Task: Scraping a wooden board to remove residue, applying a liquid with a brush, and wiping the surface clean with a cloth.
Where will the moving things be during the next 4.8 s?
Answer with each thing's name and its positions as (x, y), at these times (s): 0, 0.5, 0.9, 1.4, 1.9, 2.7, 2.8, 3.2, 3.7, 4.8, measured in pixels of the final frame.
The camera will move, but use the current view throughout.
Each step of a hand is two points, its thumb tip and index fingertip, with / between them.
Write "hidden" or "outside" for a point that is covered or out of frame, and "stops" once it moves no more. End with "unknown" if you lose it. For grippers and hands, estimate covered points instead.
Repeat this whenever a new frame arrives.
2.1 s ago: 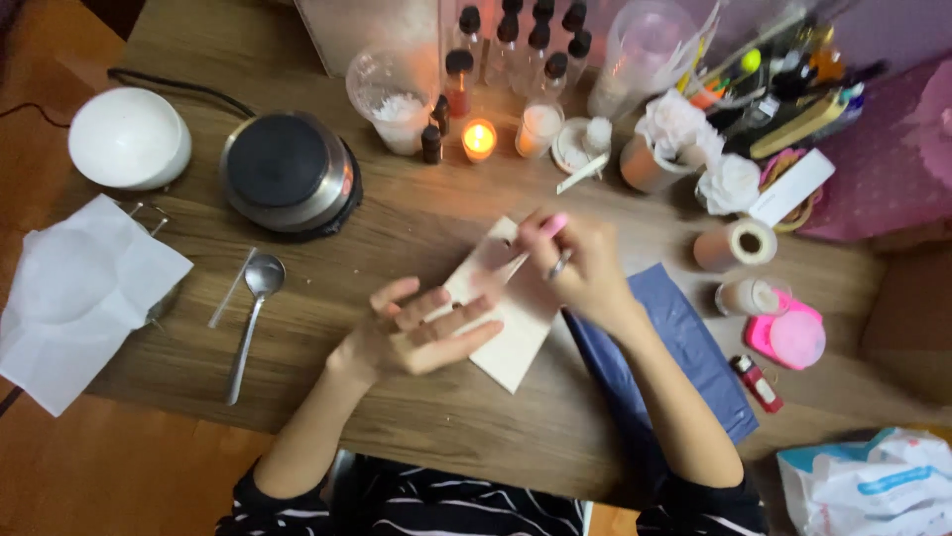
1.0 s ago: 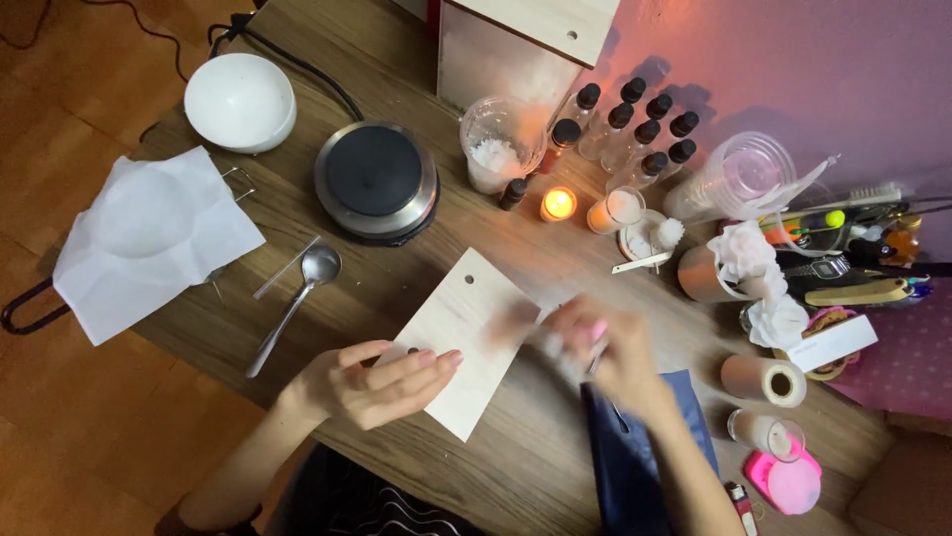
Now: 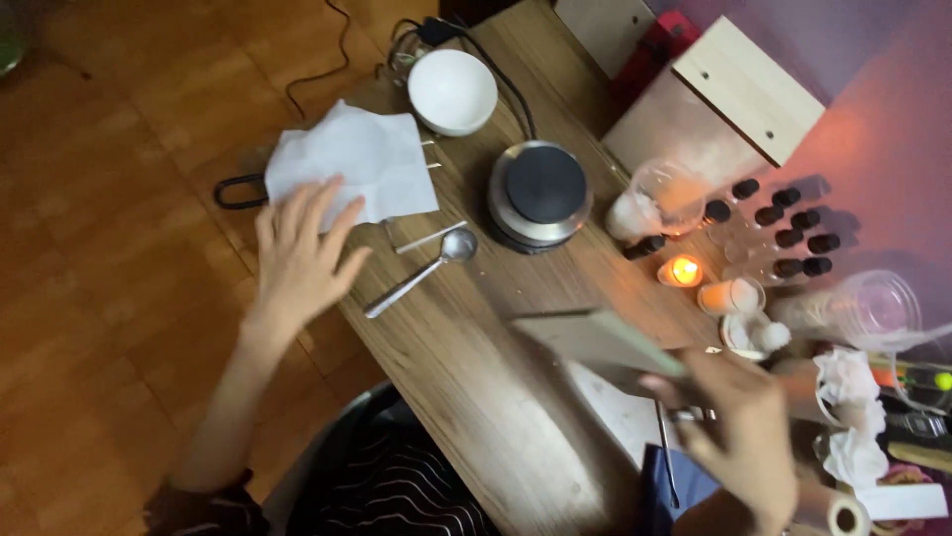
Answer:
small wooden board with two holes: (610, 353) (658, 345) (694, 354) (706, 348) (693, 345) (694, 335) (694, 335) (702, 339) (697, 331) (713, 330)
white paper tissue: (354, 164) (385, 108) (502, 81) (566, 88) (540, 196) (536, 197) (536, 200) (522, 202) (530, 191) (527, 189)
left hand: (369, 246)/(361, 210) (355, 113)/(338, 126) (475, 8)/(509, 23) (547, 114)/(539, 110) (551, 258)/(572, 216) (567, 218)/(585, 151) (574, 199)/(586, 135) (582, 160)/(571, 157) (587, 210)/(594, 142) (510, 256)/(564, 185)
right hand: (649, 385)/(661, 388) (701, 371)/(738, 400) (745, 388)/(753, 400) (761, 384)/(783, 417) (740, 376)/(750, 378) (739, 364)/(750, 382) (740, 364)/(753, 383) (746, 369)/(775, 404) (741, 361)/(751, 367) (756, 360)/(767, 331)

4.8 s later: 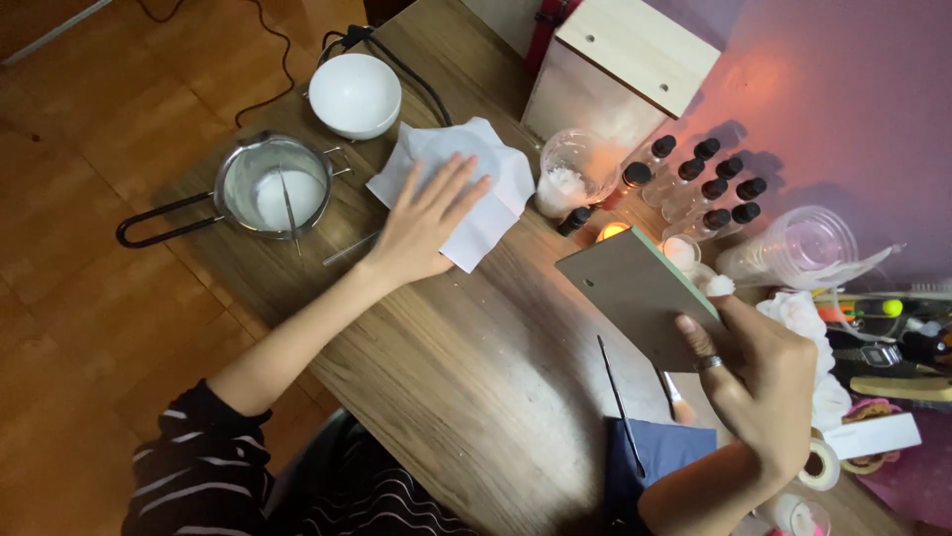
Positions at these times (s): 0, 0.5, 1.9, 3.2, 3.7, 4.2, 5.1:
small wooden board with two holes: (644, 299) (644, 297) (639, 295) (639, 266) (649, 261) (568, 214) (469, 186)
left hand: (454, 256)/(487, 177) (451, 247)/(464, 167) (454, 252)/(493, 185) (483, 251)/(482, 183) (483, 252)/(477, 182) (450, 206)/(441, 163) (428, 215)/(408, 147)
right hand: (688, 322)/(694, 292) (688, 321)/(702, 315) (683, 317)/(697, 310) (674, 286)/(696, 305) (685, 279)/(699, 289) (610, 217)/(628, 190) (475, 199)/(505, 155)

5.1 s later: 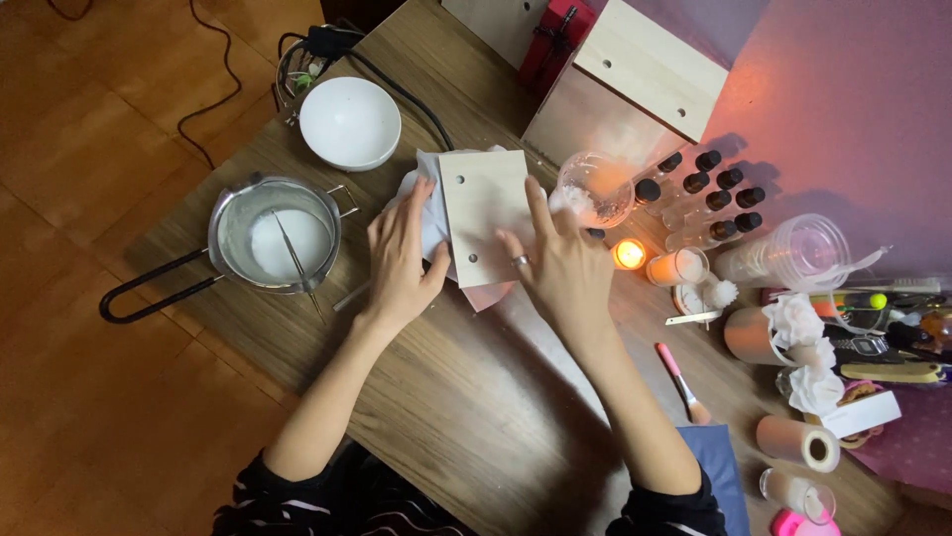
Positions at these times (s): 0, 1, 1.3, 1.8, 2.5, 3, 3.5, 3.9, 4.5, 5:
small wooden board with two holes: (491, 217) (483, 213) (483, 217) (485, 217) (496, 249) (489, 241) (477, 210) (479, 223) (502, 250) (502, 251)
left hand: (443, 246)/(421, 179) (355, 209)/(389, 208) (400, 216)/(406, 233) (430, 233)/(432, 193) (431, 236)/(432, 193) (429, 240)/(421, 186) (432, 238)/(408, 176) (428, 239)/(408, 176) (438, 237)/(453, 208) (438, 236)/(454, 207)
right hand: (500, 232)/(526, 183) (430, 200)/(447, 143) (431, 201)/(446, 145) (432, 204)/(445, 150) (438, 249)/(445, 187) (428, 246)/(431, 184) (420, 204)/(421, 150) (429, 215)/(431, 161) (444, 247)/(451, 190) (444, 248)/(453, 191)

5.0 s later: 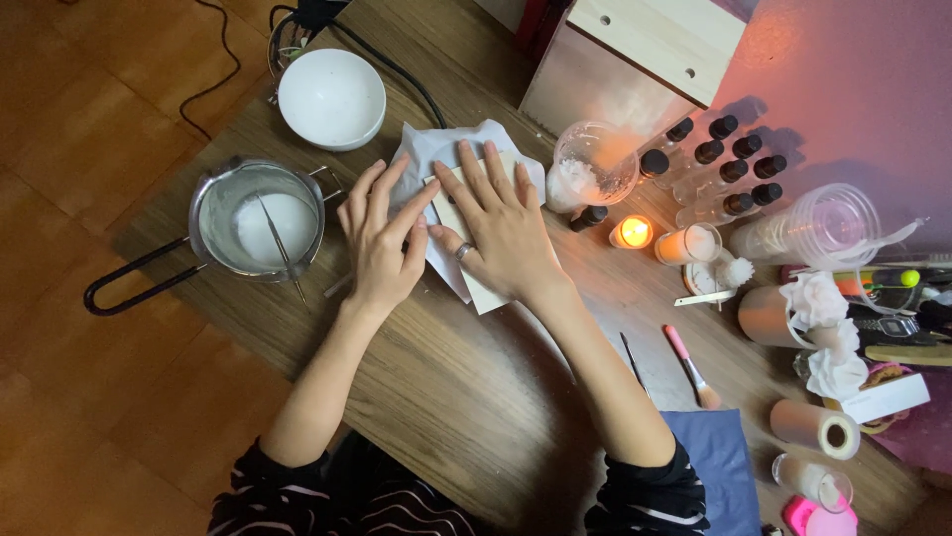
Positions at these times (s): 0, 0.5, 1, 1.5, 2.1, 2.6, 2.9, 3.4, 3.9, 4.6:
small wooden board with two holes: (489, 231) (488, 232) (489, 231) (488, 231) (490, 230) (488, 230) (485, 231) (485, 213) (483, 212) (479, 207)
left hand: (422, 216)/(437, 185) (416, 215)/(438, 187) (417, 216)/(438, 187) (416, 218)/(438, 188) (417, 218)/(427, 178) (417, 217)/(431, 181) (420, 214)/(415, 167) stops
right hand: (427, 228)/(436, 167) (429, 229)/(437, 165) (429, 229)/(436, 165) (428, 229)/(435, 166) (431, 231)/(434, 167) (429, 228)/(436, 163) (428, 226)/(439, 160) (420, 210)/(435, 143) (417, 214)/(426, 147) (411, 208)/(418, 142)

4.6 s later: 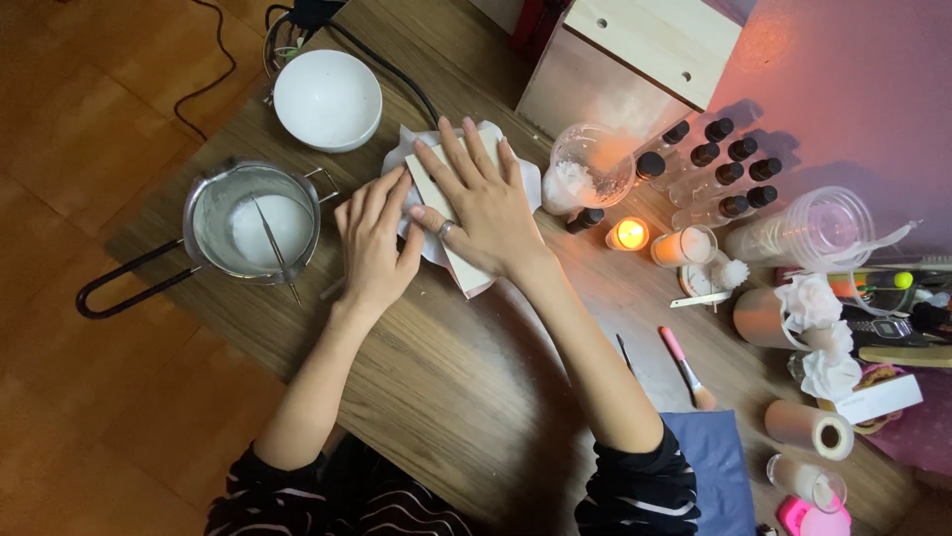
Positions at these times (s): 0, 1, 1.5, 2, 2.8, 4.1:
small wooden board with two holes: (476, 210) (487, 204) (481, 212) (480, 229) (482, 236) (467, 177)
left hand: (418, 224)/(411, 173) (420, 222)/(413, 172) (416, 226)/(410, 169) (411, 221)/(423, 175) (408, 217)/(421, 184) (417, 216)/(394, 159)
right hand: (408, 211)/(415, 144) (420, 200)/(441, 130) (414, 216)/(428, 144) (412, 241)/(428, 166) (408, 250)/(423, 172) (392, 129)/(408, 76)

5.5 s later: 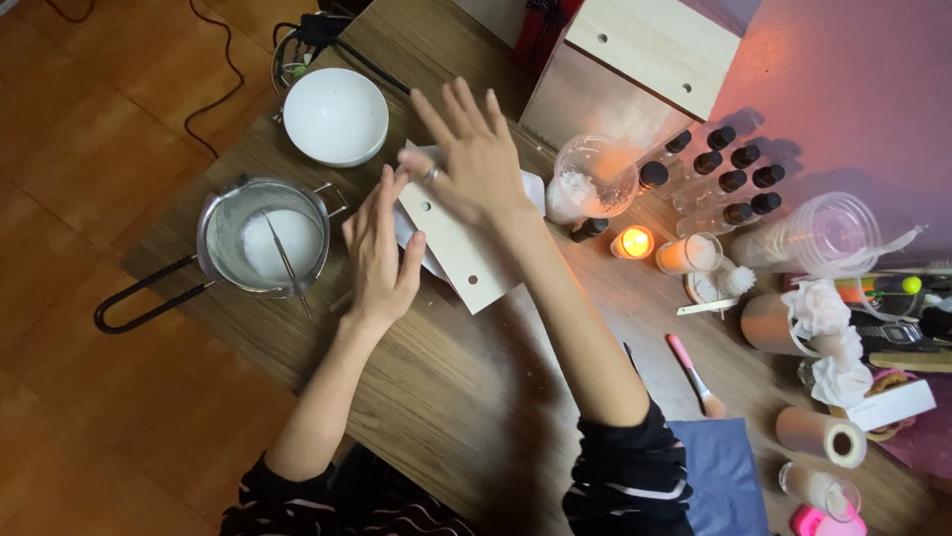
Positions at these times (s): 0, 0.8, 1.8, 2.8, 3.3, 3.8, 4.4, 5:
small wooden board with two holes: (472, 231) (470, 242) (482, 223) (473, 184) (487, 170) (467, 193) (462, 156) (487, 170)
left hand: (422, 232)/(388, 172) (431, 233)/(403, 176) (432, 235)/(410, 182) (440, 237)/(406, 175) (441, 236)/(410, 178) (422, 236)/(399, 183) (425, 234)/(407, 178) (455, 254)/(468, 236)
right hand: (400, 161)/(412, 95) (405, 159)/(415, 108) (428, 133)/(445, 87) (405, 162)/(417, 98) (422, 143)/(433, 83) (400, 174)/(411, 107) (397, 125)/(411, 67) (430, 136)/(446, 80)

